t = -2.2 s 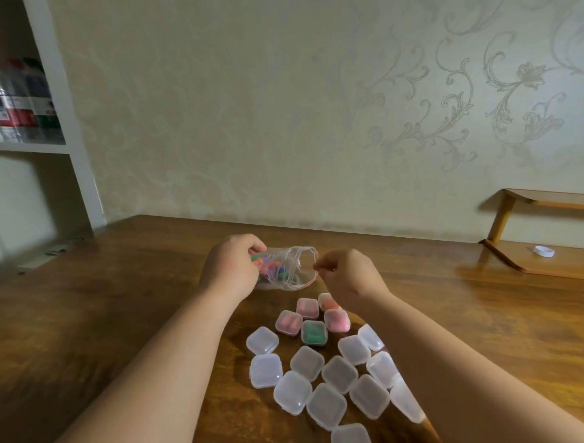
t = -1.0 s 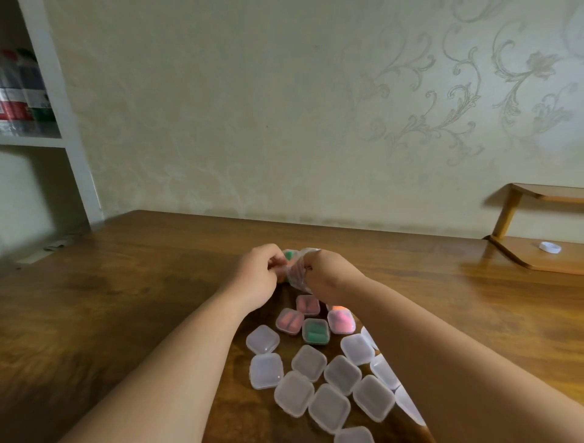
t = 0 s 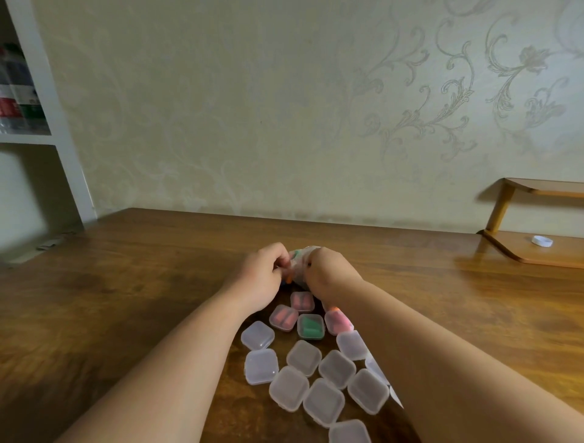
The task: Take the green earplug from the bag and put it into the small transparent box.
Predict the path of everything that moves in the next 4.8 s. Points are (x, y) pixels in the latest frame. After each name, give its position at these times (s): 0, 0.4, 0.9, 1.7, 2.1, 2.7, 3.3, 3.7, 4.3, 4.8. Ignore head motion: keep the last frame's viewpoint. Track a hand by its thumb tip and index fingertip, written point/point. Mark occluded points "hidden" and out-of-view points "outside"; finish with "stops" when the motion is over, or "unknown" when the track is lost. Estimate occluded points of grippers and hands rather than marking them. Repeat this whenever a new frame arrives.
clear plastic bag of colorful earplugs: (297, 265) (299, 268) (299, 268) (308, 272) (343, 269) stops
green foam earplugs: hidden hidden hidden (348, 264) (352, 280) (342, 278) (344, 269) (351, 277) (360, 275) (369, 273)
left hand: (282, 263)/(292, 262) (284, 265)/(293, 264) (283, 263)/(292, 262) (276, 262)/(277, 260) (308, 254)/(317, 246) (332, 265)/(338, 260) (337, 270)/(340, 260) (343, 271)/(345, 263) (347, 268)/(352, 266) (357, 340)/(356, 342)
right hand: (289, 279)/(292, 278) (295, 279)/(305, 282) (304, 276)/(311, 279) (354, 262)/(347, 263) (355, 279)/(349, 282) (358, 275)/(362, 272) (370, 276)/(364, 266) (356, 279)/(358, 266) (363, 270)/(363, 265) (374, 265)/(373, 262)

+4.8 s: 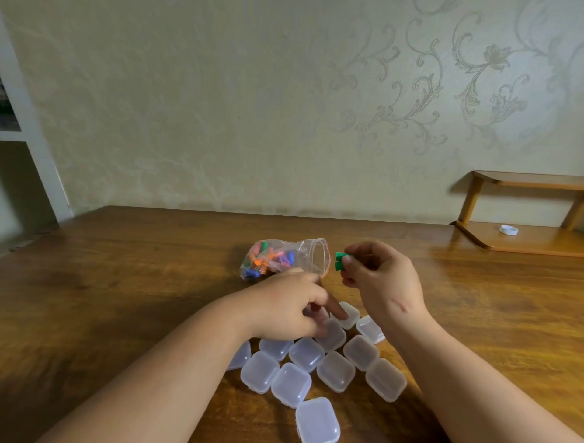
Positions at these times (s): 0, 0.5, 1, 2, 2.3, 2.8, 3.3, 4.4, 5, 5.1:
green foam earplugs: (339, 261) (340, 266) (334, 272) (324, 274) (324, 273) (322, 276) (323, 282) (326, 271) (316, 259) (313, 262)
small transparent box: (330, 335) (323, 292) (311, 257) (317, 256) (319, 253) (311, 264) (309, 258) (305, 264) stops
left hand: (328, 325)/(325, 326) (321, 300)/(334, 279) (308, 273)/(315, 243) (306, 269)/(323, 239) (305, 263)/(317, 235) (314, 281)/(321, 239) (316, 272)/(312, 247) (305, 271)/(323, 252) (321, 275)/(319, 245) (320, 273)/(319, 246)
right hand: (344, 254)/(344, 250) (346, 257)/(339, 255) (347, 271)/(327, 265) (326, 262)/(320, 255) (328, 260)/(324, 254) (321, 261)/(319, 256) (317, 258)/(312, 269) (326, 263)/(324, 259) (319, 259)/(319, 253) (317, 259)/(315, 250)

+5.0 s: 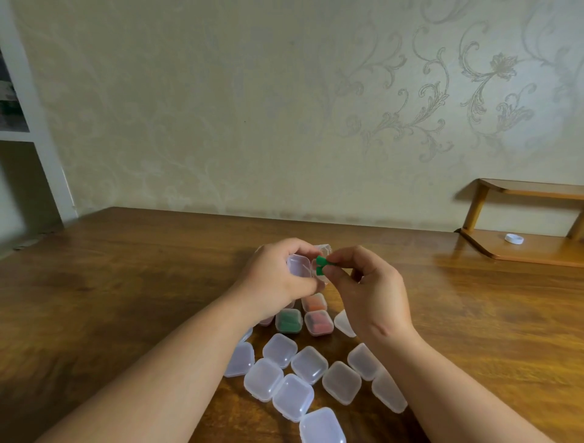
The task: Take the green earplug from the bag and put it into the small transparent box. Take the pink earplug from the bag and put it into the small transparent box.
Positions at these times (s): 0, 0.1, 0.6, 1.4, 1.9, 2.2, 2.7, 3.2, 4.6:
clear plastic bag of colorful earplugs: hidden hidden hidden (303, 265) (292, 265) (295, 265) (284, 262) (279, 257) (289, 261)
green foam earplugs: (321, 265) (318, 268) (330, 268) (342, 271) (339, 300) (338, 306) stops
small transparent box: (308, 268) (307, 267) (320, 264) (344, 270) (340, 299) (338, 305) stops
left hand: (326, 282)/(324, 251) (325, 280)/(324, 252) (321, 254)/(319, 243) (295, 249)/(302, 237) (251, 258)/(269, 237) (268, 263)/(279, 240) (262, 261)/(272, 255) (261, 262)/(272, 256) (267, 266)/(273, 257)
right hand: (324, 265)/(325, 259) (323, 265)/(320, 256) (337, 258)/(339, 253) (345, 258)/(348, 255) (337, 286)/(348, 286) (340, 266)/(328, 260) (304, 258)/(288, 262) (297, 247)/(293, 261) (318, 253)/(314, 252)

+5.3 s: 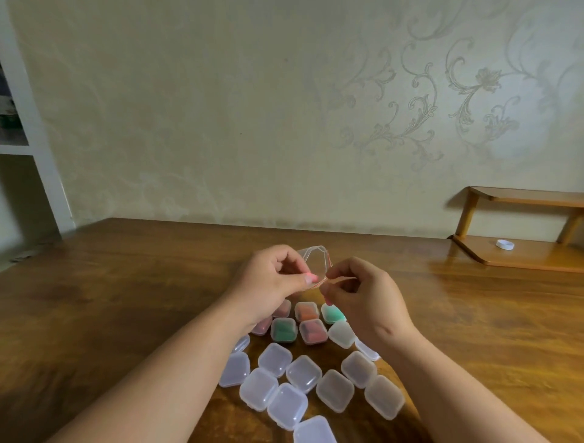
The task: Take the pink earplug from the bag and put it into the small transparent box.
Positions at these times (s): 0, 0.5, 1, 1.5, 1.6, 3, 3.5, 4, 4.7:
pink foam earplugs: (313, 279) (314, 279) (320, 279) (335, 279) (341, 277) (327, 294) stops
small transparent box: (342, 333) (342, 333) (342, 333) (342, 333) (342, 333) (310, 268) (312, 277) (314, 274) (319, 273)
left hand: (314, 277)/(311, 273) (312, 283)/(311, 273) (311, 279)/(311, 269) (319, 283)/(323, 276) (326, 291)/(331, 288) (310, 275)/(307, 260) (316, 285)/(313, 271) (318, 289)/(321, 259) (309, 291)/(321, 253)
right hand: (321, 283)/(325, 275) (324, 278)/(330, 277) (324, 285)/(331, 270) (334, 273)/(336, 271) (340, 271)/(343, 269) (330, 286)/(322, 284) (322, 280)/(317, 286) (339, 283)/(320, 286) (324, 275)/(319, 285)

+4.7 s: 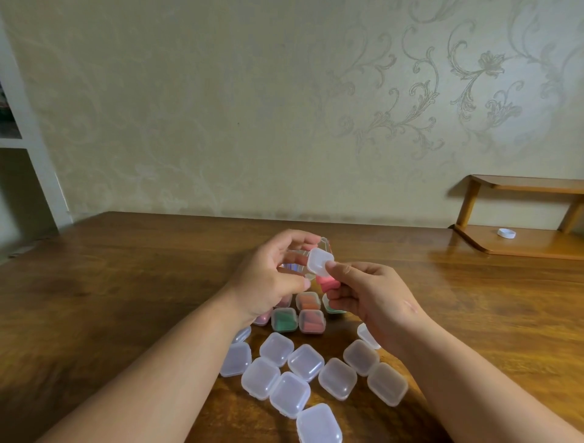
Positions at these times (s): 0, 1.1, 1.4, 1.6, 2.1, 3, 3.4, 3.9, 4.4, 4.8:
pink foam earplugs: (328, 283) (325, 287) (324, 285) (324, 285) (324, 285) (322, 287) (326, 281) (332, 256) (318, 263) (319, 263)
small transparent box: (320, 262) (314, 264) (314, 263) (315, 266) (313, 264) (312, 265) (311, 266) (307, 267) stops
left hand: (311, 280)/(322, 242) (316, 274)/(314, 257) (316, 276)/(312, 255) (315, 277)/(313, 251) (317, 274)/(310, 256) (314, 270)/(311, 244) (293, 253)/(320, 247) (310, 277)/(316, 246) (320, 274)/(319, 250) (320, 271)/(318, 249)
right hand: (325, 264)/(320, 274) (324, 267)/(317, 280) (323, 270)/(318, 276) (322, 271)/(318, 277) (324, 271)/(318, 277) (320, 269)/(314, 276) (326, 270)/(322, 271) (336, 256)/(335, 247) (321, 265)/(319, 255) (320, 259)/(321, 253)

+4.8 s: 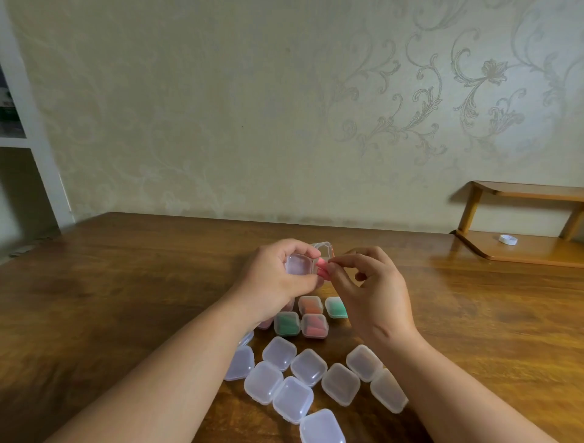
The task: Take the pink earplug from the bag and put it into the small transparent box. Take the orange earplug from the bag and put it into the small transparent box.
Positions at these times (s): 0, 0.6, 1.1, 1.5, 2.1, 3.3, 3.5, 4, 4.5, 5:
clear plastic bag of colorful earplugs: (321, 250) (321, 250) (321, 250) (321, 250) (294, 265) (273, 266) stops
pink foam earplugs: (322, 268) (331, 269) (326, 273) (340, 303) (335, 327) stops
small transparent box: (308, 267) (323, 265) (325, 272) (340, 303) (334, 327) stops
left hand: (324, 275)/(321, 253) (296, 251)/(317, 247) (315, 263)/(323, 243) (292, 250)/(303, 241) (255, 258)/(276, 245) (255, 272)/(266, 260) stops
right hand: (324, 263)/(325, 257) (332, 264)/(336, 258) (327, 265)/(329, 260) (336, 292)/(338, 289) (335, 273)/(324, 269) (269, 275)/(275, 270) (283, 270)/(287, 268) (282, 269)/(283, 271) (293, 258)/(299, 255) (283, 267)/(286, 263)

